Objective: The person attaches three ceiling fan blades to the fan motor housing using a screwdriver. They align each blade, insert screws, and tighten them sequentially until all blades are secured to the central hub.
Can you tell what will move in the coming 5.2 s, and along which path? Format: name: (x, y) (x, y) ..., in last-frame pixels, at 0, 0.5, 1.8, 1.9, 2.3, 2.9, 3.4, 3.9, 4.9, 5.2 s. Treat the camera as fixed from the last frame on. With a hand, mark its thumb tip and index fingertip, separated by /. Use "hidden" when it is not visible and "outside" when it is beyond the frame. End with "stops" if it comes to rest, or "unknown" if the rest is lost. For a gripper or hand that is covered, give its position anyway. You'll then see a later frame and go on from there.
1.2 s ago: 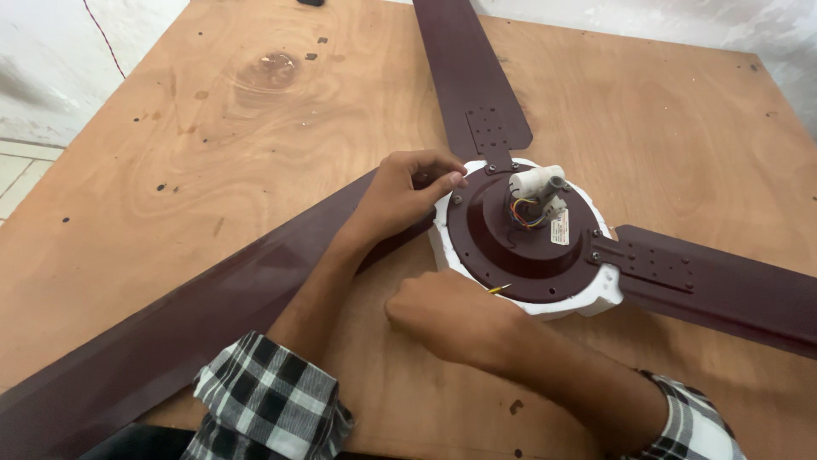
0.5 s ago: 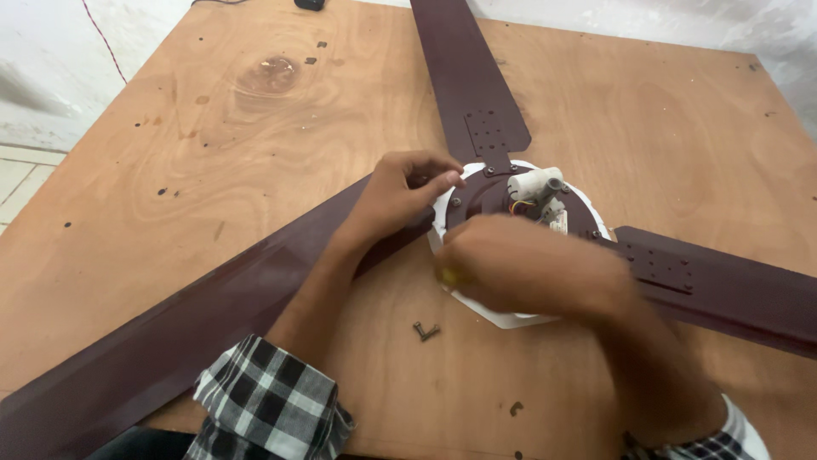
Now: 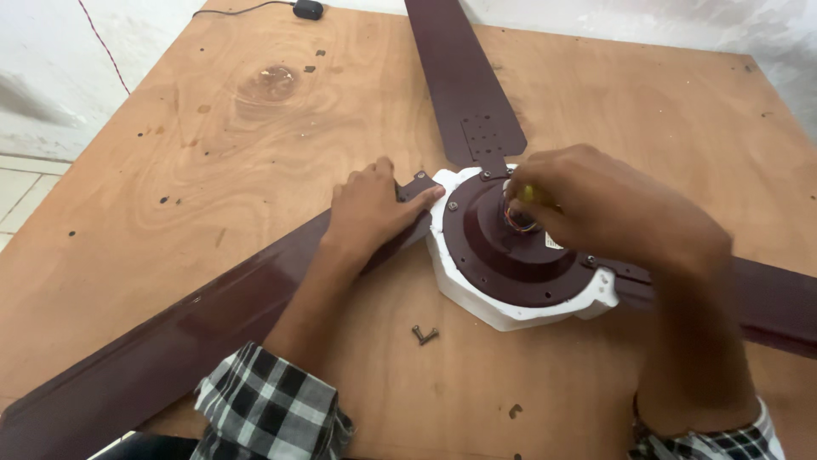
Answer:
detached maroon fan blade: (198, 326) (192, 337) (202, 345) (204, 344) (216, 350) (221, 346) (222, 345) (244, 376) (336, 372) (331, 347)
yellow-handled screwdriver: (530, 195) (541, 165) (520, 211) (510, 226) (487, 250) (467, 258) (470, 259) (477, 262) (521, 227) (583, 136)
left hand: (440, 194)/(388, 167) (442, 243)/(399, 217) (457, 220)/(421, 235) (459, 226)/(422, 235) (464, 240)/(419, 246) (416, 230)/(392, 241) (332, 375)/(334, 310) (363, 369)/(380, 329) (446, 353)/(451, 324) (424, 314)/(443, 269)
right hand: (515, 207)/(515, 197) (545, 169)/(539, 170) (513, 222)/(507, 212) (503, 235)/(507, 231) (496, 258)/(508, 258) (489, 267)/(502, 268) (486, 267)/(502, 271) (499, 274)/(514, 274) (518, 247)/(521, 232) (562, 151)/(572, 147)

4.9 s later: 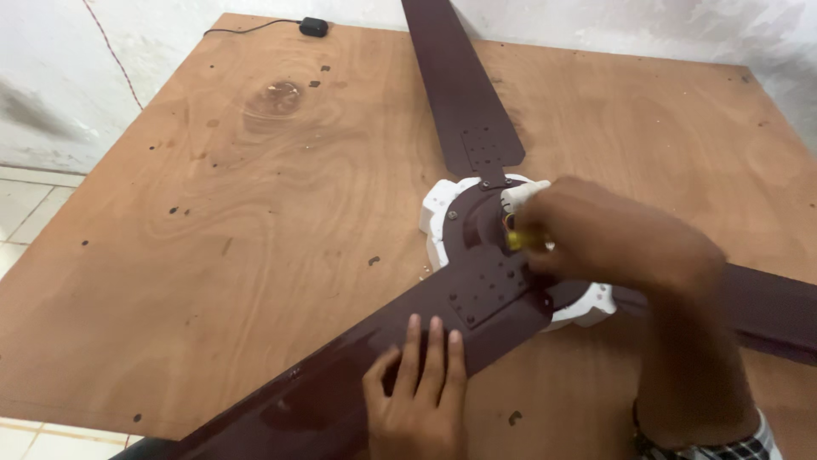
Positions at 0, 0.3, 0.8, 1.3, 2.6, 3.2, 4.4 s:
detached maroon fan blade: (338, 383) (334, 358) (275, 274) (272, 273) (265, 277) stops
yellow-handled screwdriver: (521, 239) (581, 151) (544, 147) (532, 164) (535, 179) (541, 182) (573, 120)
maroon fan motor with two blades: (511, 248) (511, 248) (511, 248) (527, 243) (524, 244) (529, 244) (531, 245)
white foam base: (574, 310) (574, 310) (574, 310) (574, 310) (509, 321) stops
left hand: (448, 364)/(452, 335) (425, 325)/(444, 280) (376, 202)/(393, 163) (400, 231)/(414, 191) (482, 326)/(432, 201) stops
right hand: (518, 259)/(521, 244) (561, 165)/(570, 161) (531, 158)/(542, 163) (521, 176)/(534, 178) (528, 193)/(545, 193) (532, 199)/(556, 201) (558, 120)/(564, 138)

